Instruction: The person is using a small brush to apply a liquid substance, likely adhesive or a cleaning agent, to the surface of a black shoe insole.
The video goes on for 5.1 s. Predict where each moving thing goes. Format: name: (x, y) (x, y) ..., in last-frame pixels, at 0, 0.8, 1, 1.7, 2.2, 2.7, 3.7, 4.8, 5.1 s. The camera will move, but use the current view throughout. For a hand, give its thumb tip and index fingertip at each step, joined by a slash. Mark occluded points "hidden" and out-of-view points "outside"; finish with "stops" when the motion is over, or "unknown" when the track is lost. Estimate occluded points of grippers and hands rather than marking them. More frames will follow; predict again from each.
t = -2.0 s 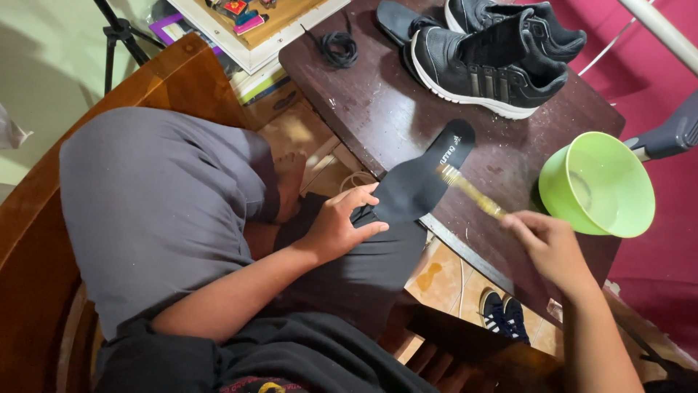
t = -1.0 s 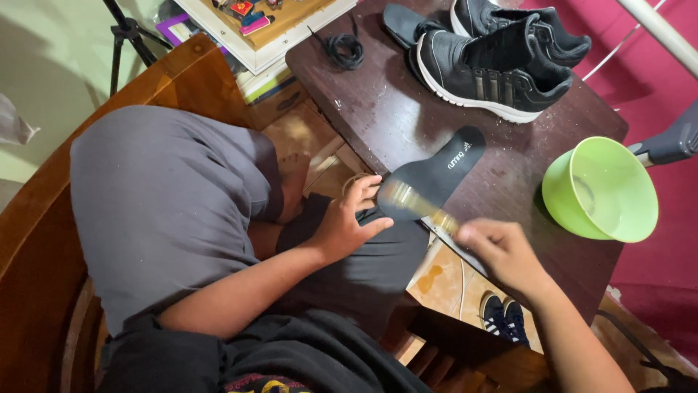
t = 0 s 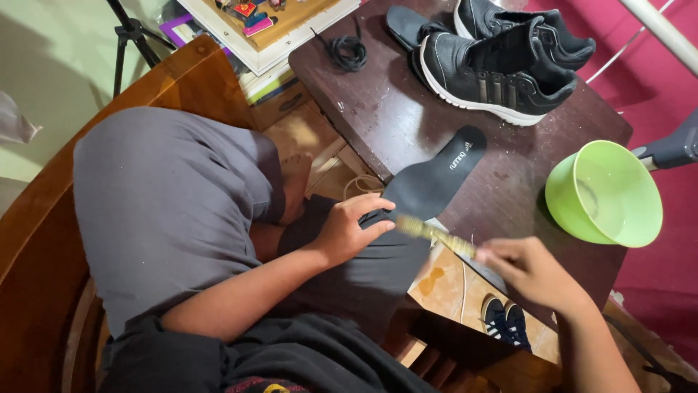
yellow toothbrush: (447, 239) (461, 260) (484, 210) (448, 239) (441, 234) (428, 225) (452, 196) (465, 199) (466, 194)
left hand: (390, 224)/(392, 209) (388, 224)/(387, 207) (388, 223)/(387, 207) (388, 227)/(387, 208) (391, 224)/(391, 205) (391, 228)/(381, 187) (401, 217)/(384, 189) (392, 224)/(387, 238) (388, 218)/(377, 238)
right hand: (477, 258)/(470, 269) (500, 253)/(496, 273) (512, 233)/(505, 242) (475, 257)/(488, 277) (474, 258)/(477, 264) (459, 239)/(467, 247) (477, 221)/(472, 224) (485, 230)/(486, 235) (485, 224)/(486, 232)

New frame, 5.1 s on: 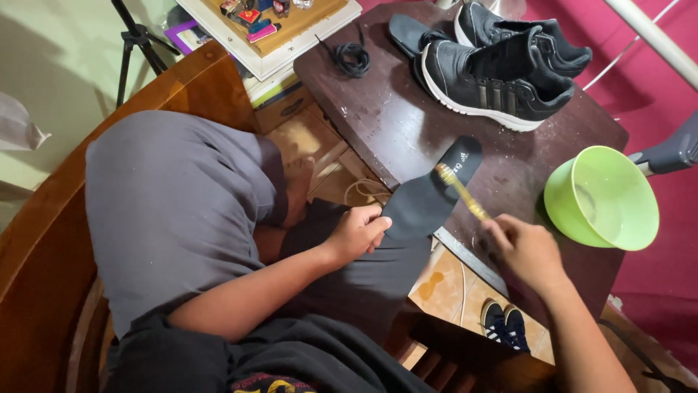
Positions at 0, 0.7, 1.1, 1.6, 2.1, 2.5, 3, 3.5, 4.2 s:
yellow toothbrush: (467, 198) (452, 212) (454, 212) (455, 213) (442, 237) (476, 200) (458, 210) (460, 212) (490, 198)
black insole with white lettering: (432, 195) (435, 192) (434, 195) (434, 198) (439, 197) (434, 197) (430, 197) (432, 202) (432, 213)
left hand: (391, 220)/(380, 239) (398, 213)/(395, 215) (370, 182)/(380, 197) (389, 214)/(378, 234) (388, 211)/(380, 248) (386, 211)/(375, 236) (386, 211)/(374, 231) (410, 264)/(415, 217) (410, 264)/(400, 239)
right hand: (485, 228)/(486, 235) (476, 238)/(480, 251) (478, 236)/(483, 252) (481, 235)/(481, 248) (472, 260)/(475, 266) (493, 220)/(493, 226) (486, 236)/(477, 217) (485, 243)/(472, 217) (514, 231)/(506, 216)

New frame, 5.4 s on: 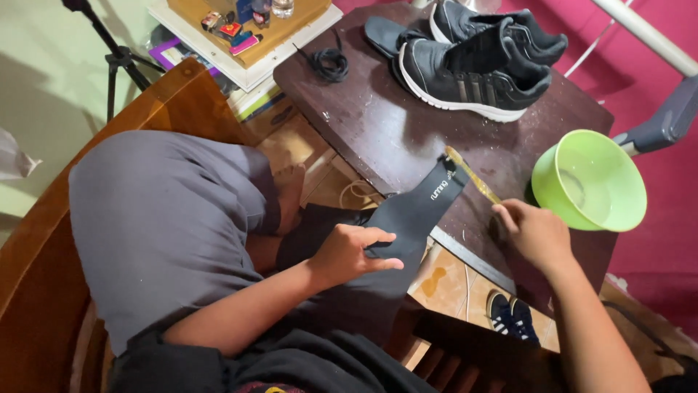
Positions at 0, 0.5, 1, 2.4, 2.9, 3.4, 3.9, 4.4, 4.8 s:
yellow toothbrush: (479, 183) (485, 190) (468, 204) (483, 191) (459, 193) (437, 206) (431, 214) (437, 207) (458, 186)
black insole with white lettering: (416, 211) (412, 206) (403, 197) (398, 202) (404, 205) (406, 205) stops
left hand: (400, 265)/(395, 238) (396, 261)/(388, 234) (386, 242)/(374, 225) (383, 244)/(368, 230) (391, 257)/(381, 238) (392, 259)/(383, 239) (391, 258)/(383, 236) stops
right hand: (495, 211)/(498, 209) (506, 214)/(511, 221) (490, 224)/(505, 239) (502, 214)/(503, 227) (478, 217)/(479, 225) (462, 225)/(464, 232) (460, 236)/(456, 238) (461, 227)/(463, 236) (476, 207)/(478, 215)

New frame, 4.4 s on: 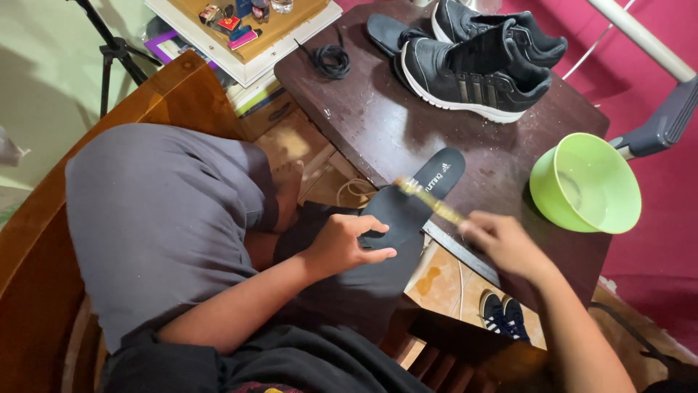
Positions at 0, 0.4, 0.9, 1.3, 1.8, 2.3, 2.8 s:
yellow toothbrush: (438, 206) (459, 186) (424, 212) (449, 196) (422, 218) (454, 205) (431, 222)
right hand: (462, 227)/(464, 236) (477, 207)/(478, 215) (455, 238)/(455, 236) (465, 221)/(468, 223) (447, 244)/(456, 249) (482, 225)/(489, 230) (460, 233)/(459, 237)

